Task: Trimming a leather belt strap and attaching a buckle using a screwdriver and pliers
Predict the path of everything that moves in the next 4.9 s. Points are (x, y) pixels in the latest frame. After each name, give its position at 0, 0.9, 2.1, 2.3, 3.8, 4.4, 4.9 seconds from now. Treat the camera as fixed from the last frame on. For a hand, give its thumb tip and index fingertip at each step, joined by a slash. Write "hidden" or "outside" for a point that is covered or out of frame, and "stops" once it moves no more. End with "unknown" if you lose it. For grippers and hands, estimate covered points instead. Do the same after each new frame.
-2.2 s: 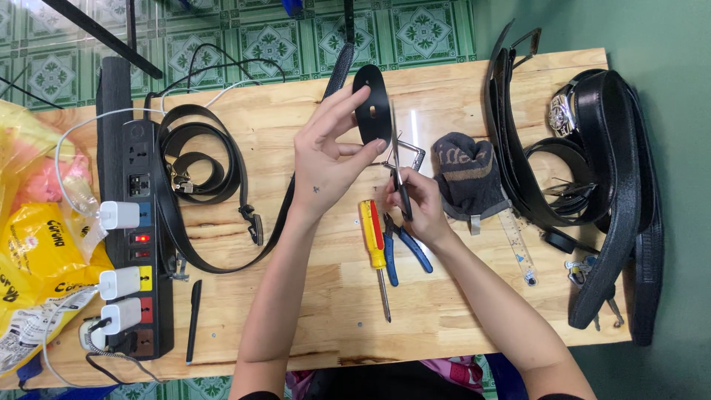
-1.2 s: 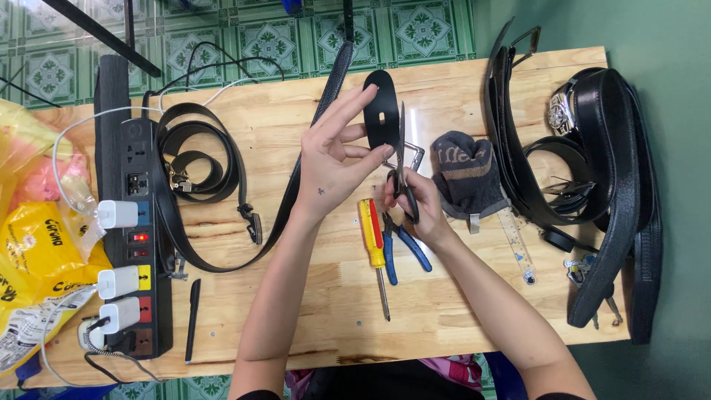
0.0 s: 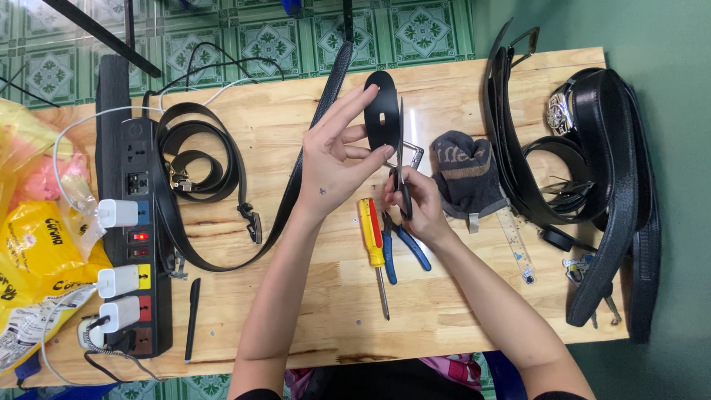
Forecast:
small black oval leather piece: (382, 114) (360, 121) (352, 125) (347, 136) (338, 167) (340, 168) (339, 174)
left hand: (386, 148)/(372, 91) (367, 123)/(351, 99) (347, 131)/(343, 87) (341, 130)/(351, 71) (273, 124)/(326, 92) (270, 120)/(342, 78) (272, 122)/(346, 84)

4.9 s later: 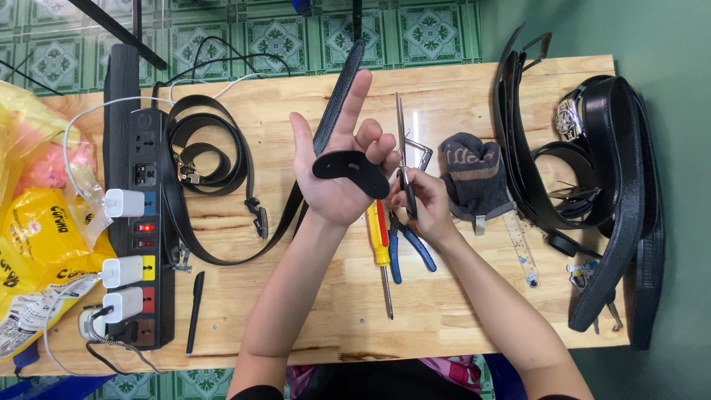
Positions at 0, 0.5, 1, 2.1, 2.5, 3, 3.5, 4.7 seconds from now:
small black oval leather piece: (353, 170) (361, 150) (386, 125) (394, 131) (394, 131) (395, 131) (390, 127) (400, 133)
black-handled scissors: (404, 166) (412, 162) (416, 175) stops
left hand: (288, 115)/(365, 80) (348, 151)/(346, 134) (393, 130)/(349, 89) (402, 133)/(377, 100) (402, 134)/(375, 102) (403, 135)/(375, 103) (395, 129)/(365, 98) (405, 139)/(387, 102)
right hand: (396, 190)/(396, 194) (401, 187)/(396, 189) (407, 206)/(397, 196) (409, 209)/(394, 201) (405, 205)/(394, 199) (402, 203)/(394, 201) (408, 204)/(395, 198) (410, 208)/(397, 200)

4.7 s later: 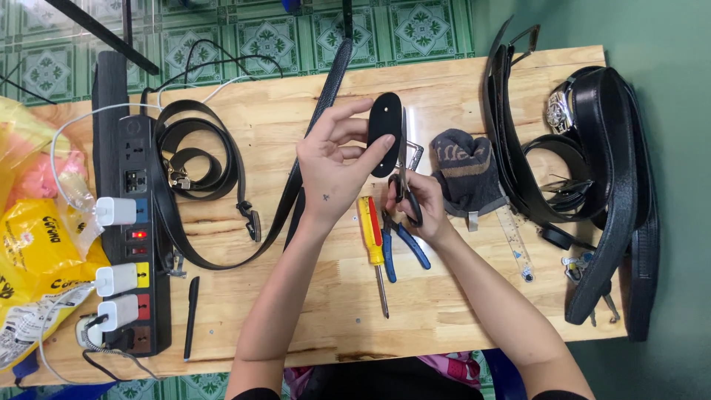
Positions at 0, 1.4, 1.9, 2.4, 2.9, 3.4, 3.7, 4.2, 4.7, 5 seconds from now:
small black oval leather piece: (384, 133) (365, 104) (346, 93) (346, 91) (346, 88) (351, 104) (343, 111) (343, 112) (342, 112) (338, 107)
black-handled scissors: (402, 176) (414, 169) (390, 182) (393, 176) (394, 174) (395, 182) (392, 185) stops
left hand: (390, 139)/(370, 103) (370, 136)/(349, 87) (351, 124)/(334, 80) (346, 120)/(345, 83) (345, 120)/(356, 93) (353, 128)/(335, 84) (344, 119)/(328, 90) stops
right hand: (399, 208)/(387, 200) (414, 199)/(391, 197) (404, 210)/(381, 215) (416, 201)/(385, 212) (419, 196)/(388, 213) (410, 212)/(384, 208) (408, 214)/(383, 205) (407, 216)/(385, 215) stops

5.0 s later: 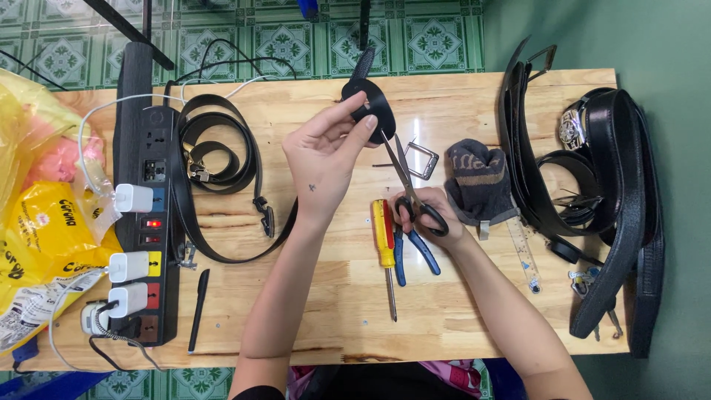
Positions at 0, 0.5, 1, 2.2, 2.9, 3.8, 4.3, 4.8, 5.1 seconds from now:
left hand: (374, 120)/(361, 94) (368, 119)/(362, 94) (370, 118)/(366, 95) (377, 125)/(377, 108) (362, 122)/(364, 104) (357, 125)/(353, 101) (354, 116)/(348, 95) (370, 135)/(345, 84) (373, 133)/(356, 98)
right hand: (423, 218)/(403, 220) (411, 218)/(400, 223) (409, 217)/(402, 223) (411, 220)/(400, 224) (408, 217)/(401, 220) (400, 218)/(397, 220) (402, 218)/(399, 222) (415, 214)/(408, 217) (415, 214)/(408, 217)

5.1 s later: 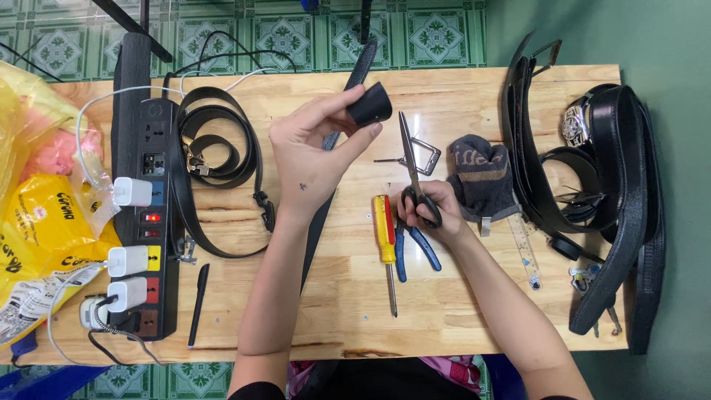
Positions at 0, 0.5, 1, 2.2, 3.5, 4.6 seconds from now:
small black oval leather piece: (370, 106) (381, 134) (355, 115) (358, 127) (378, 145) (376, 137)
left hand: (376, 127)/(360, 90) (381, 126)/(377, 133) (367, 109)/(366, 100) (369, 127)/(360, 109) (384, 121)/(385, 104) (377, 120)/(359, 96)
right hand: (418, 209)/(410, 212) (420, 203)/(410, 210) (419, 202)/(409, 209) (415, 203)/(405, 210) (415, 193)/(404, 202) (398, 199)/(398, 204)

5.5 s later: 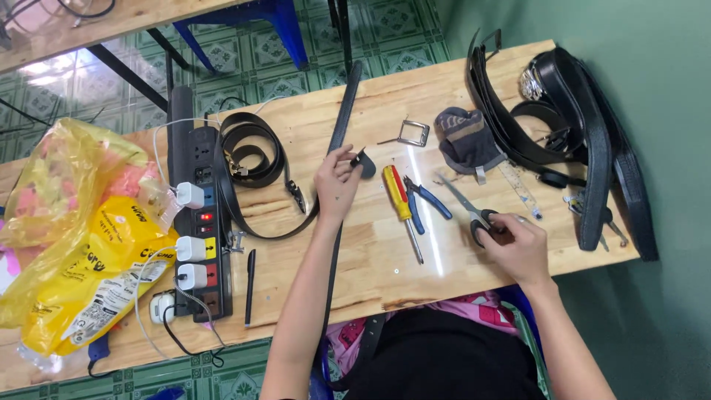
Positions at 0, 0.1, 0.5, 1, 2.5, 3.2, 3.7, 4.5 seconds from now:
small black oval leather piece: (363, 163) (366, 164) (369, 168) (360, 156) (367, 154) (378, 166) (375, 165) (374, 161)
black-handled scissors: (473, 212) (470, 217) (477, 202) (470, 179) stops
silver metal pin buckle: (414, 133) (414, 133) (414, 133) (414, 133) (407, 142) (390, 157) (388, 155) (377, 155)
left hand: (360, 169)/(350, 146) (360, 168)/(352, 147) (361, 164)/(359, 157) (352, 158)/(346, 156) (355, 150)/(360, 149) (367, 163)/(370, 151) stops
right hand: (477, 231)/(490, 220) (482, 231)/(496, 218) (485, 220)/(492, 210) (435, 183)/(436, 179) (406, 124)/(404, 123) (389, 153)/(383, 149) (382, 149)/(376, 147) (378, 153)/(379, 128)

